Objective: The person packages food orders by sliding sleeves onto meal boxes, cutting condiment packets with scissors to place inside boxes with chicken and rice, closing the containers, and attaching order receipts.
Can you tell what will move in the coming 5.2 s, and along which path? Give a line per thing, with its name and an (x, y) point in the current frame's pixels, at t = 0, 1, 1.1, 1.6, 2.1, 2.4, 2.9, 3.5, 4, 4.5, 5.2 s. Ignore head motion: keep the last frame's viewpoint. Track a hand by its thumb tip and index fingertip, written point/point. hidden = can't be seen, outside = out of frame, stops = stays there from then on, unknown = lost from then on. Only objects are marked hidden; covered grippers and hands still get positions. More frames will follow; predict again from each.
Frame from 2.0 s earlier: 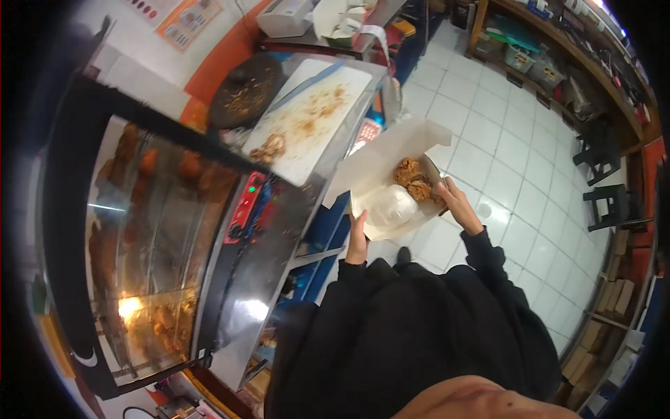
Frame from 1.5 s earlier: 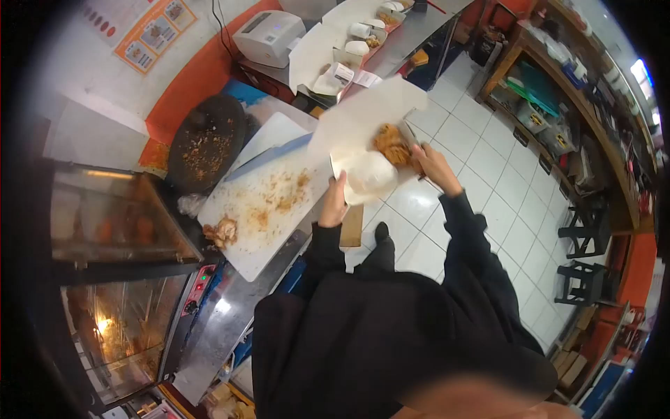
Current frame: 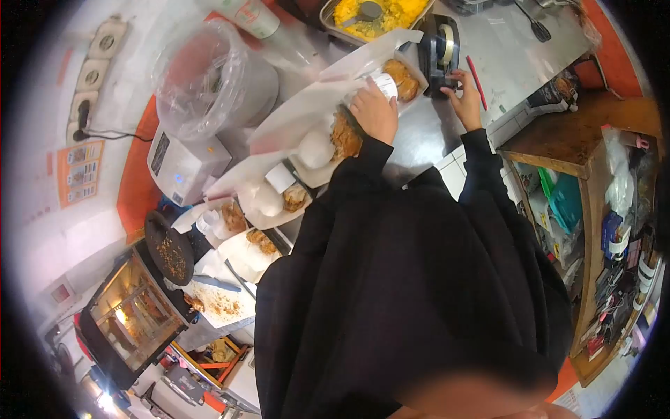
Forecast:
white paper receipt: (383, 86) (442, 91) (449, 87) (444, 85) stops
black tape dispenser: (441, 54) (453, 27) (451, 34) stops
black-handled scissors: (534, 23) (534, 23) (534, 23) (534, 23) (534, 23) (534, 23) (534, 26) (535, 15) outside (505, 1) (505, 8)
left hand: (389, 98)/(366, 80) (457, 89)/(448, 77) (463, 77)/(455, 68) (445, 34)/(446, 27) outside outside outside outside outside unknown
right hand: (443, 87)/(455, 73) (468, 12)/(466, 12) outside outside outside (526, 8)/(527, 5) (544, 35)/(541, 26) (542, 12)/(529, 16) outside unknown

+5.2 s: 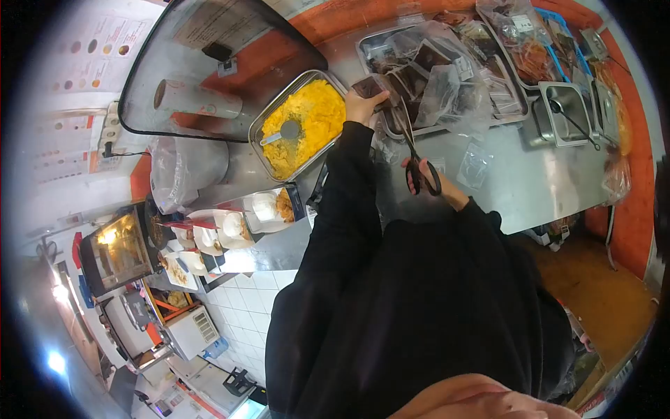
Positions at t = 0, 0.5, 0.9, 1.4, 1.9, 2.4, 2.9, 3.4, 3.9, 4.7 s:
black-handled scissors: (416, 162) (415, 137) (416, 133) (413, 124) (472, 175) (499, 177) (494, 188) stops
red pen: (358, 217) (358, 217) (358, 217) (358, 217) (358, 217) (358, 217) (363, 226) (382, 261) (372, 262) (353, 269)
dark brown sauce packet: (368, 90) (365, 92) (369, 92) (371, 100) (341, 144) (253, 221) (265, 218) stops
left hand: (385, 93)/(377, 84) (384, 97)/(378, 85) (388, 98)/(383, 85) (389, 106)/(385, 92) (319, 136)/(332, 134) (252, 223)/(247, 222) (266, 219)/(259, 215) (171, 155)/(170, 149) (203, 158)/(202, 153) (215, 228)/(215, 217)
right hand: (424, 157)/(404, 167) (415, 137)/(409, 146) (412, 131)/(410, 142) (409, 122)/(408, 135) (466, 168)/(467, 163) (490, 193)/(504, 183) (353, 233)/(368, 236) (374, 256)/(375, 257) (368, 258)/(370, 257) (352, 256)/(354, 257)

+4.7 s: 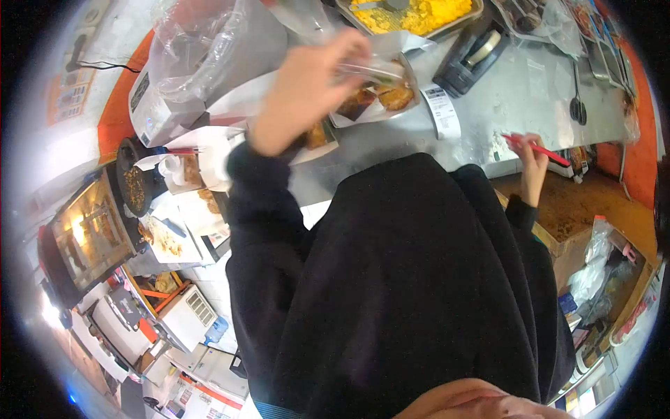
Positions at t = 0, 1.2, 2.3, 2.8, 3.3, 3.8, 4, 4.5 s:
orange Mang Katsu meal box: (375, 92) (375, 92) (374, 89) (403, 129) (406, 123) (398, 119) (394, 119) (385, 116)
red pen: (537, 150) (473, 148) (504, 81) stops
left hand: (350, 65)/(348, 47) (443, 140)/(435, 112) (342, 116)/(339, 122) (355, 137)/(341, 125) (373, 139)/(388, 120) (356, 119)/(357, 106) (372, 136)/(362, 113) (371, 152)/(370, 132)
right hand: (522, 139)/(521, 141) (452, 128)/(456, 127) (416, 106)/(422, 105) (455, 109)/(463, 108) (437, 132)/(431, 114) (429, 89)/(414, 78) (431, 120)/(417, 94) (422, 136)/(412, 109)

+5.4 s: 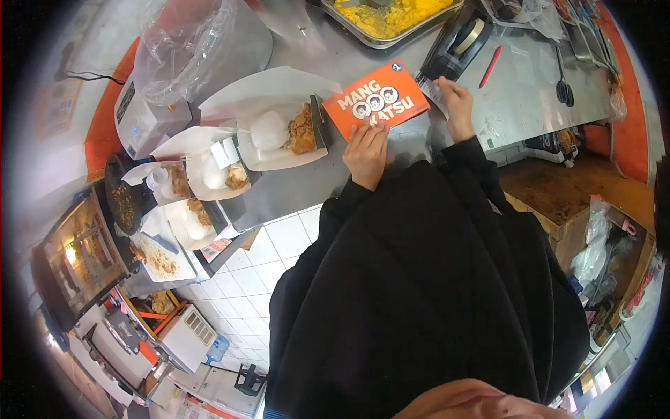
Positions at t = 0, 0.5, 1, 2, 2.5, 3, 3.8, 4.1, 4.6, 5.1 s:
orange Mang Katsu meal box: (376, 102) (374, 103) (370, 99) (368, 99) (367, 101) (366, 100) (581, 252) stops
open white meal box with fried chicken and rice: (282, 133) (282, 133) (282, 133) (282, 133) (282, 133) (280, 135) (312, 126) (338, 119) (359, 131) (332, 124)
white paper receipt: (434, 95) (434, 95) (434, 95) (451, 111) (376, 92) (381, 101) (584, 250) hidden hidden hidden
left hand: (386, 132)/(384, 129) (381, 135)/(383, 127) (387, 128)/(389, 118) (453, 121)/(441, 89) (381, 103)/(362, 75) (344, 130)/(330, 121) (368, 125)/(358, 108) (388, 112)/(376, 105) (279, 163)/(255, 171) (213, 164)/(210, 162)
right hand: (444, 78)/(439, 80) (402, 128)/(399, 114) (450, 77)/(455, 71) (463, 98)/(465, 98) (386, 84)/(396, 75) (392, 117)/(347, 75) (574, 247)/(586, 252) (570, 246)/(580, 247) (522, 179)/(535, 161) (374, 113)/(383, 106)

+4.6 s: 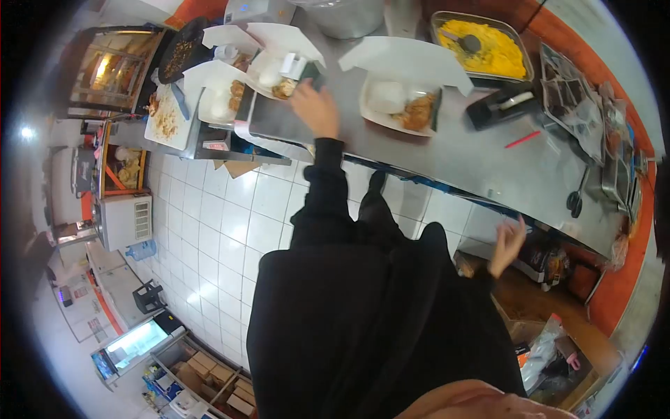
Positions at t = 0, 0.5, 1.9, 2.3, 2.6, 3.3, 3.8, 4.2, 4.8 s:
open white meal box with fried chicken and rice: (400, 105) (384, 92) (383, 97) (383, 97) (381, 97) (408, 101) (412, 108) (401, 75) (396, 84)
open white meal box with chopped chicken and rice: (278, 75) (278, 75) (278, 75) (278, 75) (290, 72) (330, 73) stops
white paper receipt: (292, 66) (286, 64) (466, 131) stops
left hand: (331, 87)/(312, 79) (284, 60)/(282, 59) (458, 145)/(463, 124) (329, 91)/(316, 82) (318, 91)/(314, 83) outside outside outside outside
right hand: (504, 228)/(522, 221) (417, 105)/(426, 108) (500, 117)/(514, 117) (479, 129)/(486, 128) (414, 110)/(423, 113) (439, 96)/(445, 102) (443, 100)/(447, 106) (436, 26)/(439, 22) (342, 2)/outside

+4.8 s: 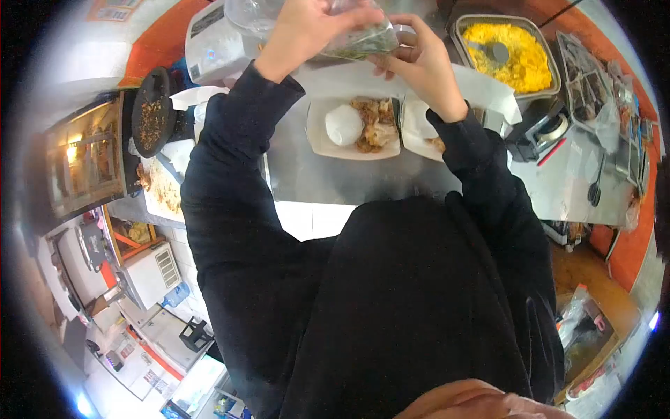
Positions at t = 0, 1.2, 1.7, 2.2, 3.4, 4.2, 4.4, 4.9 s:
open white meal box with fried chicken and rice: (429, 130) (429, 130) (502, 152) (591, 187) hidden hidden hidden hidden
clear packet of green condiment: (366, 44) (422, 140) hidden hidden hidden hidden hidden hidden
clear packet of green condiment: (351, 40) (335, 106) (446, 126) hidden hidden hidden hidden hidden
plastic bag of red sauce packets: hidden hidden (634, 221) (634, 221) (641, 222) (647, 228) (642, 227) (640, 225)
left hand: (375, 9)/outside (341, 108)/(337, 104) (458, 149)/(456, 142) (586, 209)/(588, 207) (637, 232)/(636, 232) (643, 217)/(642, 217) (641, 215)/(640, 212) (640, 214)/(640, 208)
right hand: (382, 60)/(391, 24) (438, 147)/(441, 142) (506, 152)/(514, 149) (605, 224)/(605, 226) (632, 229)/(634, 229) (642, 227)/(642, 225) (634, 229)/(635, 227) (634, 220)/(633, 220)

